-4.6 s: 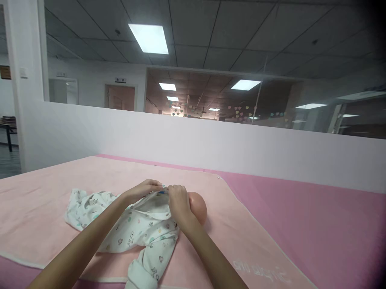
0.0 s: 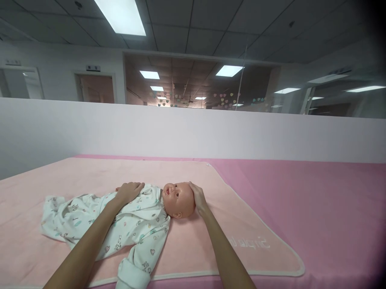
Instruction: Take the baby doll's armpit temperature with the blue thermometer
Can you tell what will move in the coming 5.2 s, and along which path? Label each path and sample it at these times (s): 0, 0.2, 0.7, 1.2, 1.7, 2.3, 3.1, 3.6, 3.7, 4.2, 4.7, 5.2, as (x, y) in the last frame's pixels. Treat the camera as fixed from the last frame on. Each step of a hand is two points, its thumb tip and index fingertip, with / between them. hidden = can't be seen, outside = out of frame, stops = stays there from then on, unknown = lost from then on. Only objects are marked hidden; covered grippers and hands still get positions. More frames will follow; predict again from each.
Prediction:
blue-capped thermometer: hidden hidden hidden hidden hidden hidden (148, 174) (147, 181) (147, 181) (184, 220) (187, 233) (192, 235)
left hand: (143, 184)/(140, 193) (143, 183)/(140, 192) (143, 183)/(140, 192) (142, 180)/(143, 178) (152, 203)/(155, 196) (145, 178)/(149, 178) (146, 181)/(151, 181) (151, 187)/(146, 194) (151, 188)/(145, 194) (150, 185)/(143, 193) (151, 190)/(151, 191) (151, 193)/(153, 194)
right hand: (190, 180)/(185, 183) (191, 179)/(185, 183) (190, 178)/(184, 184) (188, 180)/(183, 181) (188, 179)/(180, 185) (154, 189)/(151, 191) (163, 174)/(160, 176) (166, 180)/(162, 184) (167, 179)/(163, 182) (199, 223)/(194, 220) (185, 228)/(181, 219) (152, 194)/(148, 193)

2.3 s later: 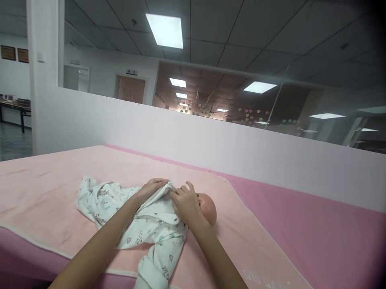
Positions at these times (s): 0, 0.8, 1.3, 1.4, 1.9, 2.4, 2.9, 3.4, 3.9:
blue-capped thermometer: hidden (181, 180) (182, 187) (183, 188) (206, 238) (207, 253) (212, 257) stops
left hand: (169, 182)/(171, 183) (169, 185)/(173, 186) (174, 193)/(168, 198) (174, 193)/(167, 198) (174, 190)/(164, 196) (174, 196)/(173, 196) (174, 199)/(174, 200) (174, 200)/(174, 203) (173, 205)/(174, 207)
right hand: (177, 196)/(173, 197) (196, 184)/(191, 186) (201, 191)/(195, 194) (202, 191)/(195, 192) (225, 246)/(217, 241) (205, 247)/(201, 235) (176, 200)/(171, 199) (173, 204)/(171, 201) (174, 203)/(173, 199)

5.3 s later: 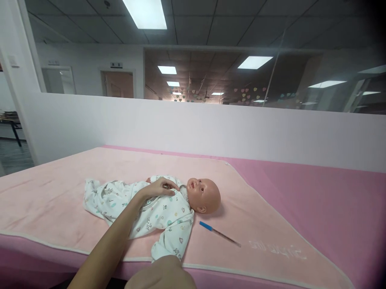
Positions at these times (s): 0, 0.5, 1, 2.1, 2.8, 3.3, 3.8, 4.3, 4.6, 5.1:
left hand: (175, 194)/(180, 191) (178, 192)/(180, 190) (168, 191)/(170, 190) (162, 196)/(167, 191) (164, 196)/(167, 197) (164, 196)/(164, 199) (164, 192)/(164, 194) (163, 192)/(165, 193) (163, 191)/(165, 194) (159, 199)/(164, 195)

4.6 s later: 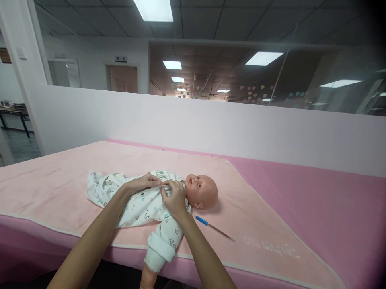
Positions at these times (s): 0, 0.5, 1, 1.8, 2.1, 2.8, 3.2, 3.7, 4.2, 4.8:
left hand: (161, 185)/(163, 188) (158, 192)/(163, 189) (160, 189)/(162, 187) (160, 187)/(162, 187) (159, 186)/(164, 182) (145, 195)/(147, 194) stops
right hand: (164, 187)/(162, 186) (166, 187)/(162, 186) (166, 186)/(163, 185) (163, 190)/(161, 187) (164, 189)/(163, 185) (148, 194)/(149, 192) (150, 194)/(151, 195) (150, 195)/(152, 195) (150, 191)/(150, 193) (165, 206)/(159, 200)

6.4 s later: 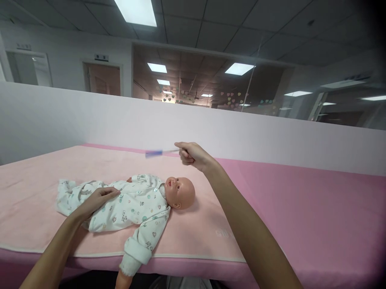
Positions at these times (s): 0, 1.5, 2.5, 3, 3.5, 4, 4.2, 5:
blue-capped thermometer: (168, 152) (191, 222) stops
left hand: (121, 193)/(118, 198) (143, 182)/(143, 183) (151, 190)/(154, 191) (150, 185)/(154, 188) (151, 184)/(153, 188) (150, 186)/(153, 187) (142, 187)/(146, 186) (139, 195)/(140, 192)
right hand: (176, 145)/(187, 153) (194, 214)/(199, 228) (153, 188)/(148, 187) (154, 189)/(149, 185) (154, 189)/(151, 183) (156, 188)/(154, 183) (158, 188)/(154, 182) (141, 198)/(141, 195)

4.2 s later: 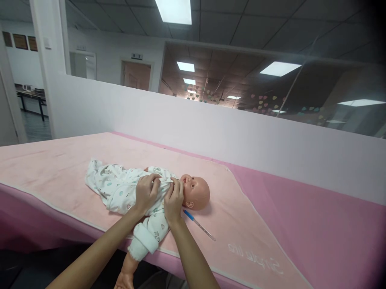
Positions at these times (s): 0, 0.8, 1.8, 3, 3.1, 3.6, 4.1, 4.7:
left hand: (157, 179)/(161, 179) (154, 186)/(155, 184) (155, 188)/(157, 185) (153, 188)/(156, 183) (154, 187)/(157, 182) (155, 186)/(158, 182) (155, 184)/(158, 185) (153, 185)/(155, 185)
right hand: (173, 184)/(170, 177) (155, 190)/(156, 186) (158, 187)/(157, 188) stops

